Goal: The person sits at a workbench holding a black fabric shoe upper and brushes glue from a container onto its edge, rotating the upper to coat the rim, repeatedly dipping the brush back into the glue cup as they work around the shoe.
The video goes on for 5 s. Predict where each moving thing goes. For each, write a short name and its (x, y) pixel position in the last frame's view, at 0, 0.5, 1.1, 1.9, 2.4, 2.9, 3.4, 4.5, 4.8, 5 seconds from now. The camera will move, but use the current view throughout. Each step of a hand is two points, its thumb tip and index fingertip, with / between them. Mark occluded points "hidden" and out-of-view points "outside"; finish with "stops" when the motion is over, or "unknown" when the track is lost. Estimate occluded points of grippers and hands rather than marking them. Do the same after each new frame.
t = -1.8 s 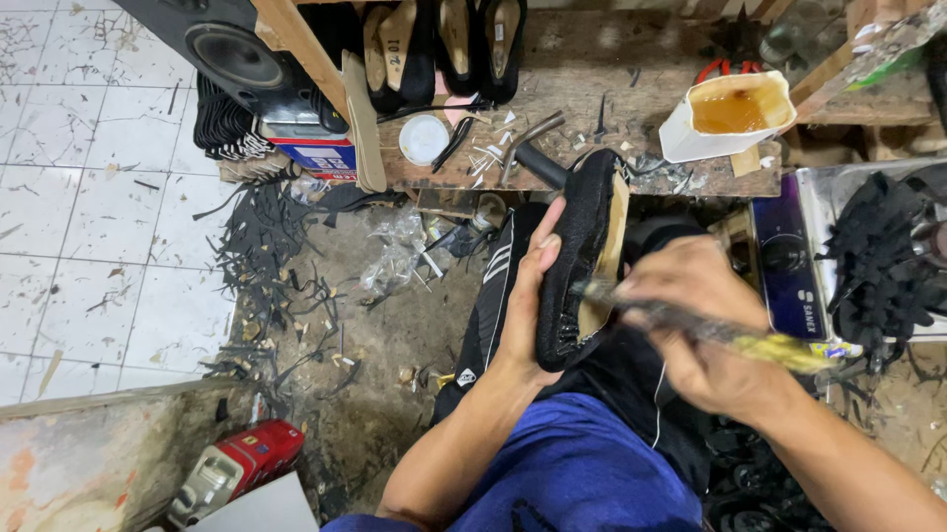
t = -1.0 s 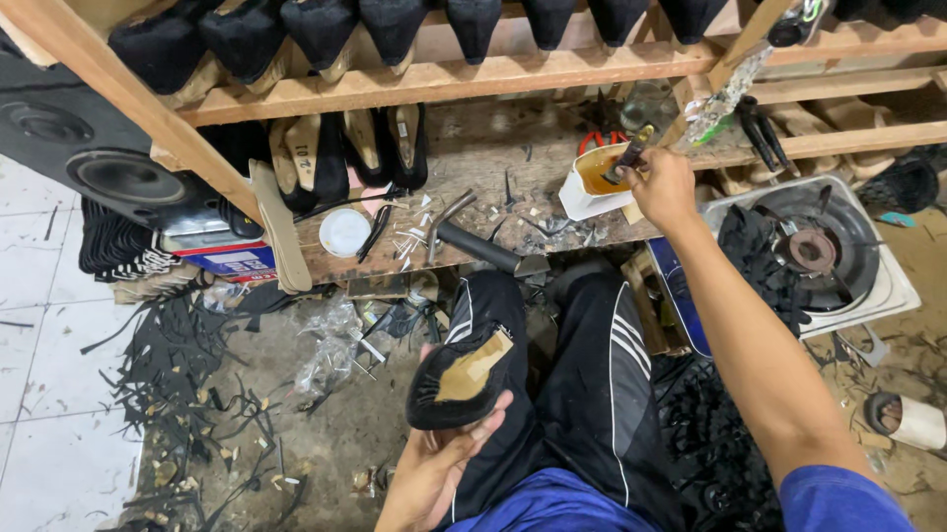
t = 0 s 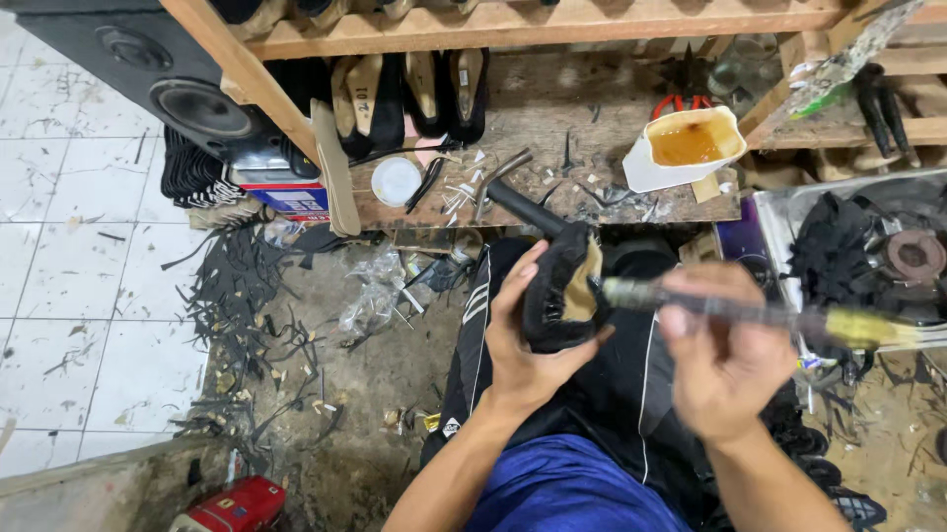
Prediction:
black fabric shoe upper on a last: (564, 288) (577, 286) (573, 290) (578, 295) (578, 297) (581, 299) (588, 306) (598, 347) (603, 351) (604, 352)
glue brush with yellow-tipped handle: (755, 313) (731, 335) (737, 370) (745, 369) (732, 396) (739, 432) (728, 434) (737, 416) (737, 407) (720, 406)
left hand: (609, 334)/(533, 268) (628, 337)/(554, 271) (621, 344)/(555, 272) (625, 351)/(560, 278) (623, 351)/(562, 276) (623, 357)/(562, 276) (625, 362)/(568, 273) (627, 401)/(586, 278) (622, 401)/(587, 282) (620, 401)/(593, 291)
right hand: (671, 298)/(680, 279) (655, 322)/(659, 295) (649, 342)/(650, 321) (644, 330)/(650, 319) (652, 356)/(645, 331) (640, 372)/(643, 347) (636, 374)/(639, 346) (645, 358)/(647, 329) (653, 344)/(646, 325) (648, 364)/(643, 336)

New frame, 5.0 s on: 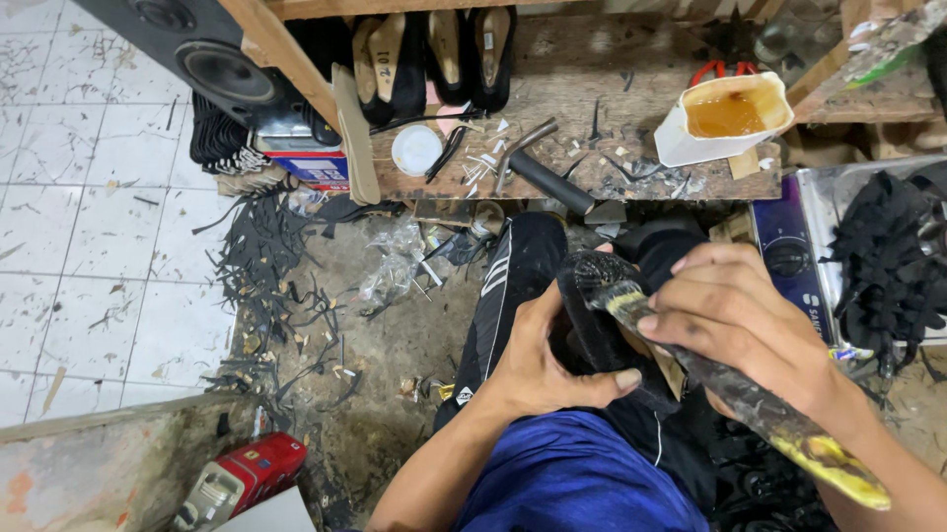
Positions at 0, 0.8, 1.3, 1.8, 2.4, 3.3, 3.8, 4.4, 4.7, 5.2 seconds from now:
black fabric shoe upper on a last: (618, 331) (623, 335) (627, 351) (624, 358) (627, 360) (623, 351) (617, 325) (595, 293) stops
glue brush with yellow-tipped handle: (737, 392) (743, 415) (745, 371) (757, 413) (735, 406) (792, 277) (795, 256) (759, 263) (731, 268) (730, 244)
left hand: (632, 382)/(611, 268) (622, 375)/(615, 291) (629, 389)/(631, 290) (618, 378)/(622, 298) (619, 376)/(624, 294) (631, 398)/(628, 317) (637, 387)/(617, 257) (625, 351)/(597, 263) (618, 344)/(587, 274) (623, 344)/(572, 285)
right hand: (663, 345)/(660, 315) (671, 367)/(658, 327) (666, 322)/(672, 294) (682, 364)/(666, 329) (678, 362)/(667, 329) (696, 304)/(692, 278) (697, 288)/(701, 264) (686, 310)/(682, 287) (677, 315)/(670, 290) (676, 296)/(667, 275)

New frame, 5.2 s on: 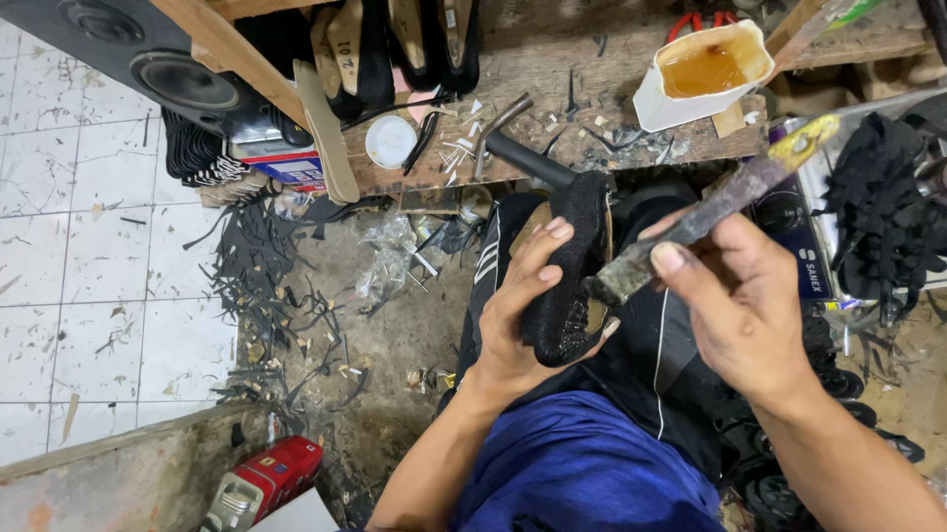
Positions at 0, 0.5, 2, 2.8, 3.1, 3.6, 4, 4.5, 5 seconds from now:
black fabric shoe upper on a last: (574, 269) (575, 270) (535, 315) (535, 315) (569, 306) (564, 321) (565, 330) (558, 332) (558, 338)
glue brush with yellow-tipped handle: (713, 208) (692, 222) (848, 102) (759, 63) (773, 178) (764, 236) (786, 177) (744, 268) (737, 292)
left hand: (613, 322)/(552, 269) (611, 327)/(553, 272) (452, 268)/(538, 227) (496, 296)/(506, 257) (539, 303)/(542, 248) (543, 340)/(537, 263) (540, 351)/(537, 271) (532, 340)/(529, 268) (526, 331)/(533, 264)
right hand: (662, 268)/(652, 247) (658, 262)/(645, 242) (811, 107)/(797, 107) (739, 89)/(764, 80) (676, 195)/(682, 174) (656, 229)/(664, 198) (666, 208)/(671, 182) (630, 277)/(634, 243) (656, 258)/(643, 241)

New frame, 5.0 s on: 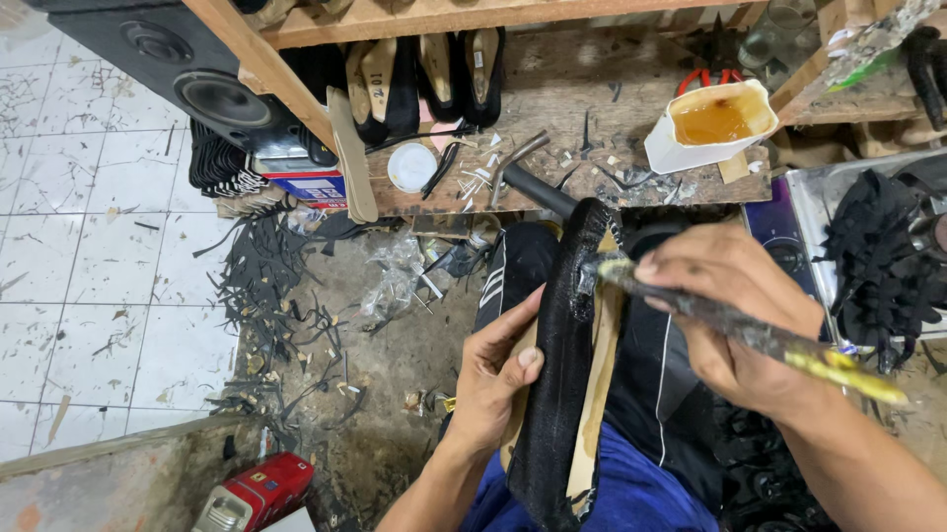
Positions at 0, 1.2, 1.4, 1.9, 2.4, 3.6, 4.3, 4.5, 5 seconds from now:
black fabric shoe upper on a last: (570, 364) (567, 368) (569, 367) (570, 364) (566, 356) (562, 349) (561, 347) (538, 341) (501, 330)
glue brush with yellow-tipped handle: (744, 328) (690, 430) (664, 446) (667, 430) (707, 374) (715, 332) (716, 369) (845, 78) (756, 89)
left hand: (540, 354)/(547, 291) (535, 343)/(549, 289) (535, 340)/(547, 289) (533, 336)/(553, 283) (540, 337)/(549, 281) (534, 331)/(543, 275) (540, 328)/(542, 278) (496, 345)/(518, 290) (445, 340)/(497, 317)
right hand: (668, 292)/(658, 275) (636, 389)/(624, 357) (628, 394)/(619, 370) (626, 398)/(621, 378) (632, 400)/(627, 376) (646, 328)/(629, 303) (649, 332)/(639, 310) (801, 119)/(799, 110) (728, 117)/(741, 112)

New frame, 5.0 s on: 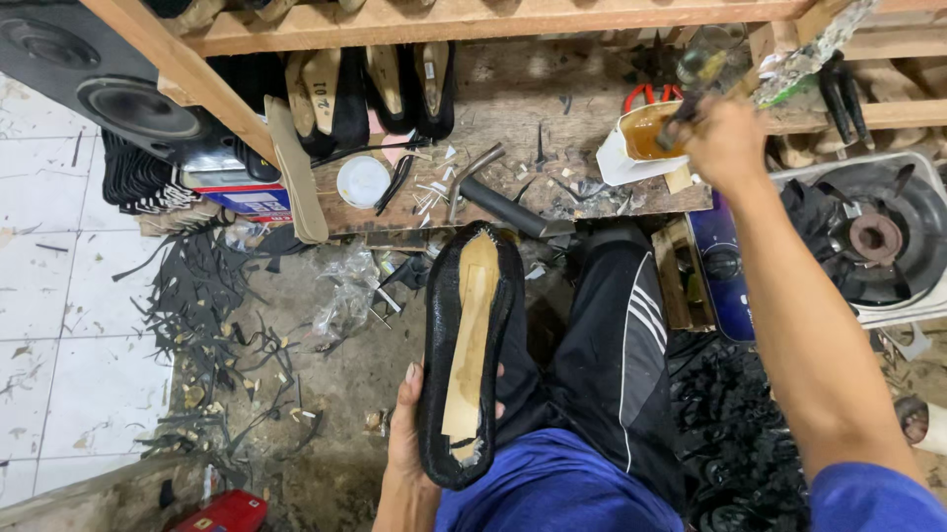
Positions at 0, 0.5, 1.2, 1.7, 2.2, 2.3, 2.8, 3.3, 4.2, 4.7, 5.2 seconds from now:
black fabric shoe upper on a last: (469, 352) (537, 317) (541, 326) (535, 320) (528, 312) (527, 311) (524, 309) (528, 312) (558, 327) (533, 309) (494, 323)
glue brush with yellow-tipped handle: (695, 103) (686, 267) (698, 292) (691, 304) (687, 408) (696, 409) (705, 375) (707, 385) (698, 210) (744, 192) (677, 115)
left hand: (412, 368)/(464, 337) (513, 333)/(510, 276) (523, 356)/(503, 281) (517, 351)/(496, 277) (508, 338)/(487, 271) (505, 336)/(486, 269) (503, 335)/(485, 270) (510, 337)/(490, 270) (442, 424)/(517, 283) (517, 347)/(477, 289) (479, 363)/(459, 315)
right hand: (672, 130)/(683, 124) (612, 281)/(616, 256) (611, 295)/(614, 269) (605, 315)/(607, 286) (614, 392)/(599, 363) (618, 391)/(607, 365) (617, 354)/(616, 338) (625, 358)/(607, 340) (713, 242)/(657, 195) (734, 210)/(706, 183) (663, 139)/(679, 134)

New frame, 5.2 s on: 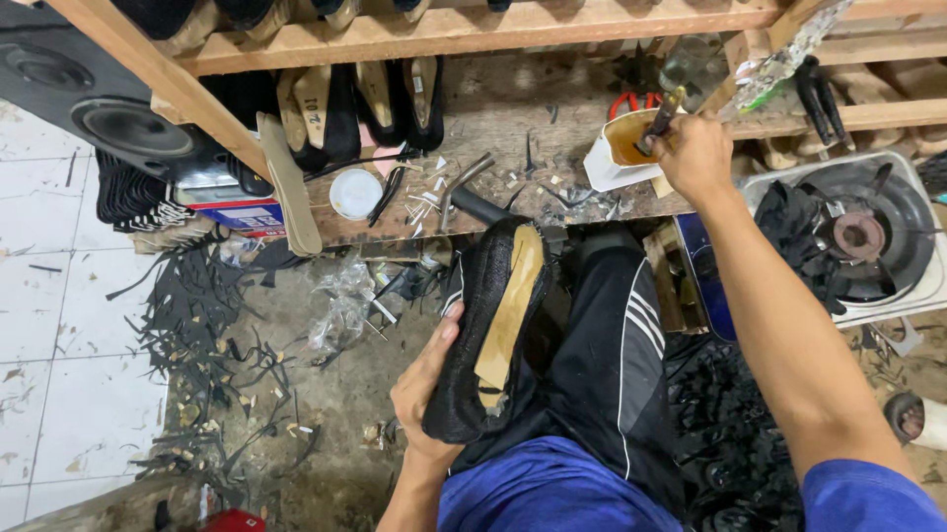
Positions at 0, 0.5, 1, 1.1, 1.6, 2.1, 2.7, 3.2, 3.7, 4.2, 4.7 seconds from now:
black fabric shoe upper on a last: (487, 328) (517, 296) (529, 301) (529, 302) (533, 311) (528, 308) (521, 307) (520, 307) (521, 307) (527, 319) (531, 334)
glue brush with yellow-tipped handle: (661, 121) (720, 166) (706, 271) (702, 284) (706, 240) (700, 304) (702, 357) (703, 385) (703, 419) (679, 291) (674, 206)
left hand: (473, 368)/(452, 321) (527, 351)/(503, 301) (530, 353)/(521, 319) (529, 355)/(525, 321) (523, 364)/(531, 334) (516, 357)/(524, 330) (518, 356)/(517, 323) (528, 357)/(511, 314) (531, 363)/(507, 308) (529, 373)/(519, 336) (535, 388)/(524, 353)
right hand: (648, 145)/(664, 140) (665, 206)/(664, 197) (623, 288)/(623, 263) (619, 300)/(620, 276) (624, 270)/(623, 248) (610, 327)/(611, 299) (627, 383)/(624, 354) (620, 374)/(617, 355) (615, 394)/(610, 375) (635, 366)/(621, 336) (621, 263)/(616, 243)

